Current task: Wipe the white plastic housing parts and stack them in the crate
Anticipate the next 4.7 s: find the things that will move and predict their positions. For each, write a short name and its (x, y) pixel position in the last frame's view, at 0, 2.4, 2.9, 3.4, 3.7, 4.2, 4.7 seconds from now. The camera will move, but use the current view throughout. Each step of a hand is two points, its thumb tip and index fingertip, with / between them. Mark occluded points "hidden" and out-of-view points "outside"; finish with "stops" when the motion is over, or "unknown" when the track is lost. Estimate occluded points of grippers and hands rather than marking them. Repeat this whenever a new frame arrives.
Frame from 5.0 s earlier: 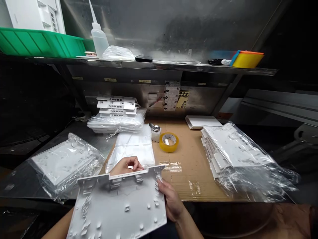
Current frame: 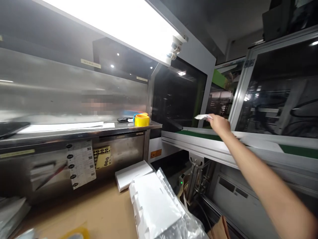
right hand: (207, 115)/(205, 115) outside unknown

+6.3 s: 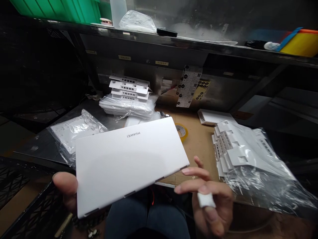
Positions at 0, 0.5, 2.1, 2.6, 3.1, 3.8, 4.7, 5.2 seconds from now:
white plastic housing: (130, 163) (141, 156) (144, 162) (154, 160) (167, 166) (154, 149) (141, 148) (144, 157)
small white wipe: (206, 200) (195, 164) (193, 159) (201, 163) (214, 153) (193, 153) (188, 169) (190, 162)
left hand: (58, 180)/(95, 151) (86, 148)/(122, 136) unknown
right hand: (205, 204)/(202, 193) (196, 163)/(193, 158) (191, 161)/(192, 157) (194, 163)/(198, 157) (223, 152)/(210, 160) (188, 157)/(192, 150) (184, 170)/(182, 166) (190, 161)/(188, 156)

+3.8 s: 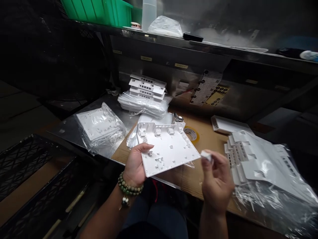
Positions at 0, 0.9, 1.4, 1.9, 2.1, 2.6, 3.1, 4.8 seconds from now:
white plastic housing: (166, 147) (154, 144) (155, 153) (156, 163) (156, 166) (167, 165) (171, 168) (78, 203)
small white wipe: (206, 156) (200, 171) (201, 165) (217, 142) (214, 137) (199, 144) (203, 143) hidden
red air blow gun: (156, 189) (156, 189) (156, 189) (156, 189) (156, 189) hidden hidden (145, 192)
left hand: (154, 148)/(159, 139) (140, 151)/(141, 134) unknown
right hand: (201, 159)/(205, 153) (195, 172)/(194, 167) (201, 164)/(199, 159) (217, 143)/(217, 138) (212, 136)/(210, 134) (196, 147)/(197, 142) (200, 145)/(201, 141) (141, 196)/(141, 197)

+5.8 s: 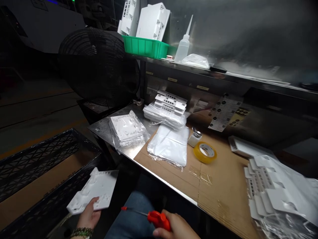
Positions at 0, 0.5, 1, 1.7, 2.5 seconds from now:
white plastic housing: (94, 191) (134, 193) (194, 196) (226, 199) (212, 192)
red air blow gun: (158, 220) (162, 197) (168, 198) (178, 199) hidden
right hand: (154, 235)/(160, 227) (162, 210)/(164, 200) (230, 201)/(213, 195) (271, 221)/(252, 209) outside

